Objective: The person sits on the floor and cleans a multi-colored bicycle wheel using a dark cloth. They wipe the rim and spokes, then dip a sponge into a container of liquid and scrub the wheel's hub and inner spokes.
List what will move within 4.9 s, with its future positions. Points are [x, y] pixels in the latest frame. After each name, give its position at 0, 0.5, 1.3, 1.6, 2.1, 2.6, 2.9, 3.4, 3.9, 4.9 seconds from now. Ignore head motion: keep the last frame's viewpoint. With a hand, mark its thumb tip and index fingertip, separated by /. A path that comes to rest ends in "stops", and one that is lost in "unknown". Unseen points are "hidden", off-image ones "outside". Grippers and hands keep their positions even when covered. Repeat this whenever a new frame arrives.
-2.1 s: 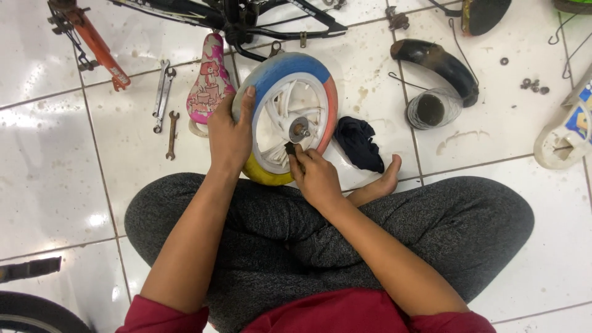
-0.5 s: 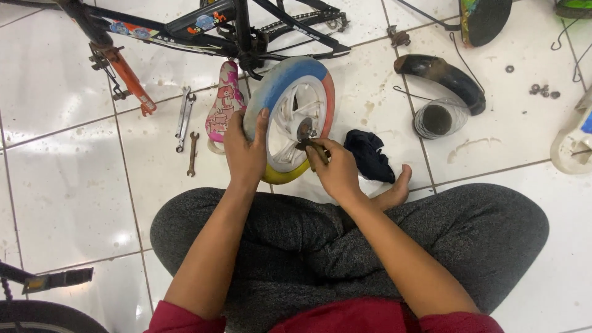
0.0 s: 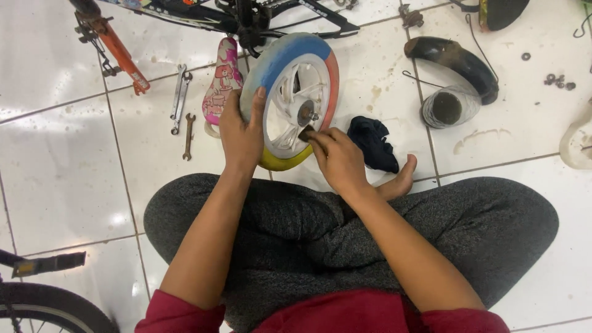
dirty olive-yellow sponge: [308, 135] [297, 141] [303, 138] [296, 143] [294, 147] [297, 145] [303, 143] [294, 154] [295, 152] [298, 160]
left hand: [264, 89]/[255, 98] [267, 90]/[255, 97] [275, 94]/[259, 97] [274, 95]/[259, 97] [269, 90]/[256, 98] [267, 89]/[255, 98] [267, 89]/[256, 99] [268, 91]/[256, 100] [266, 89]/[256, 100] [271, 92]/[258, 101]
right hand: [311, 143]/[307, 137] [301, 155]/[296, 153] [307, 144]/[299, 140] [302, 152]/[292, 149] [300, 154]/[293, 148] [298, 153]/[296, 143] [308, 143]/[302, 136] [301, 159]/[295, 153] [300, 164]/[296, 158] [299, 157]/[299, 150]

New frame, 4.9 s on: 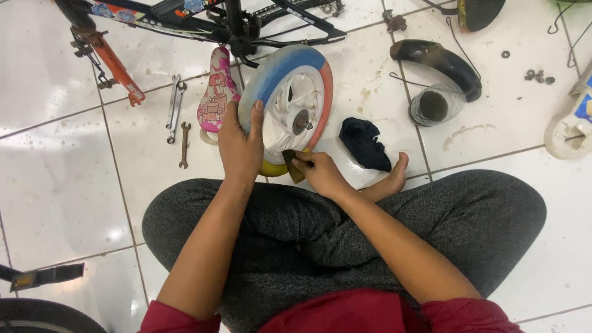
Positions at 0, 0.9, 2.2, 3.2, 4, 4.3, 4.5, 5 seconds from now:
dirty olive-yellow sponge: [293, 165] [309, 150] [299, 149] [296, 163] [303, 156] [298, 160] [299, 170] [289, 163]
left hand: [261, 101]/[250, 110] [264, 102]/[255, 112] [272, 107]/[262, 116] [263, 109]/[255, 117] [270, 108]/[258, 114] [268, 107]/[257, 112] [268, 105]/[257, 111] [262, 101]/[252, 104]
right hand: [294, 162]/[294, 156] [311, 147]/[311, 143] [310, 147]/[302, 145] [295, 172]/[297, 164] [305, 157]/[308, 151] [299, 164]/[303, 159] [301, 167]/[302, 163] [292, 171]/[285, 164]

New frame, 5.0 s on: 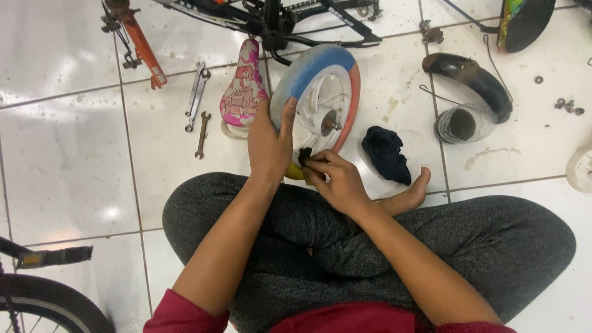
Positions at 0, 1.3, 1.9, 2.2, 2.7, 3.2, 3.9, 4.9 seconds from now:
dirty olive-yellow sponge: [307, 163] [312, 162] [314, 156] [317, 165] [329, 146] [318, 155] [326, 145] [320, 155]
right hand: [309, 171]/[303, 163] [315, 163]/[312, 156] [318, 157]/[320, 147] [320, 157]/[321, 157] [327, 139]/[333, 134] [318, 167]/[322, 148] [308, 143]/[319, 144] [310, 157]/[320, 151]

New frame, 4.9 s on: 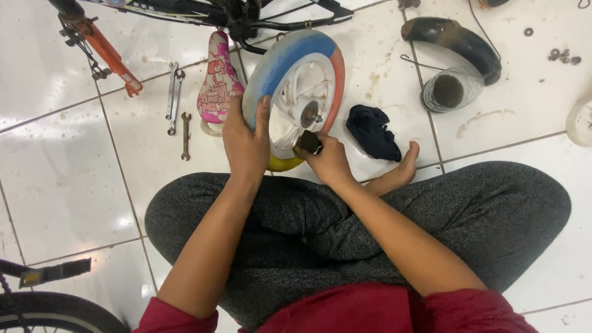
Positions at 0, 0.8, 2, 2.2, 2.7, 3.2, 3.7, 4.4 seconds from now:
multi-colored bicycle wheel: [294, 100] [297, 99] [297, 103] [294, 100] [308, 101] [310, 106] [305, 104] [300, 106]
dirty olive-yellow sponge: [308, 144] [321, 129] [309, 146] [324, 139] [351, 107] [353, 111] [346, 112] [332, 110]
left hand: [269, 95]/[255, 101] [279, 99]/[264, 97] [270, 95]/[260, 101] [264, 93]/[255, 98] [285, 107]/[270, 94] [292, 113]/[275, 98] [281, 109]/[268, 98] [277, 106]/[264, 99]
right hand: [297, 148]/[308, 140] [301, 126]/[316, 120] [293, 151]/[305, 145] [308, 145]/[319, 142] [336, 103]/[347, 100] [343, 115]/[353, 110] [338, 110]/[342, 110] [331, 118]/[332, 86]

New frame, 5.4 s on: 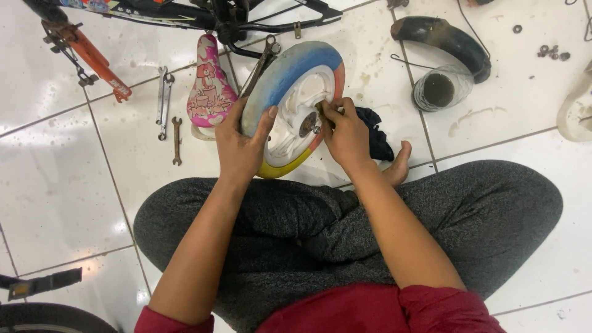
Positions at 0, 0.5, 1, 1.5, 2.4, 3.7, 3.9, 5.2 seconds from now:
dirty olive-yellow sponge: [325, 112] [329, 113] [331, 116] [344, 102] [337, 110] [340, 94] [338, 102] [327, 123]
left hand: [271, 110]/[259, 101] [282, 113]/[262, 102] [277, 111]/[259, 100] [271, 107]/[254, 99] [267, 111]/[254, 101] [272, 111]/[262, 101] [272, 112]/[262, 102] [261, 103]/[255, 103]
right hand: [327, 119]/[321, 106] [332, 119]/[331, 110] [330, 122]/[330, 114] [340, 101]/[351, 93] [336, 115]/[337, 111] [335, 97]/[340, 93] [338, 105]/[337, 103] [325, 127]/[329, 121]

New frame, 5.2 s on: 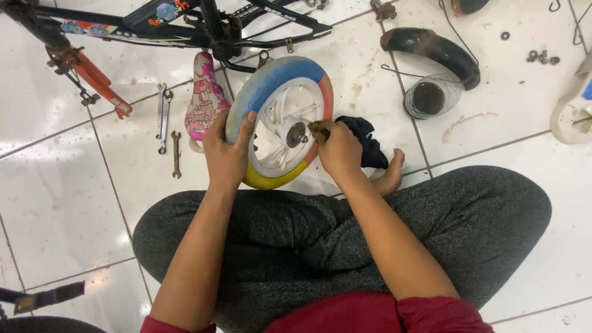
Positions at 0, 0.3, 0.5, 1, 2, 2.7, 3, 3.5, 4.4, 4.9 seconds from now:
multi-colored bicycle wheel: [280, 122] [279, 123] [282, 124] [282, 118] [282, 122] [286, 136] [296, 144] [301, 144] [283, 139] [290, 128]
dirty olive-yellow sponge: [318, 130] [331, 109] [314, 139] [305, 146] [314, 148] [304, 163] [292, 174] [280, 186] [317, 119] [283, 135]
left hand: [250, 114]/[245, 115] [250, 113]/[245, 115] [252, 114]/[246, 117] [256, 118]/[242, 109] [259, 116]/[246, 111] [269, 128]/[252, 119] [274, 135]/[260, 125] [240, 131]/[260, 143] [235, 114]/[248, 135] [240, 111]/[251, 111]
right hand: [317, 135]/[320, 128] [327, 110]/[334, 102] [315, 151]/[323, 136] [303, 150]/[310, 139] [311, 151]/[315, 143] [307, 164]/[311, 156] [291, 181]/[297, 170] [281, 182]/[285, 175] [313, 123]/[327, 106] [273, 141]/[275, 130]

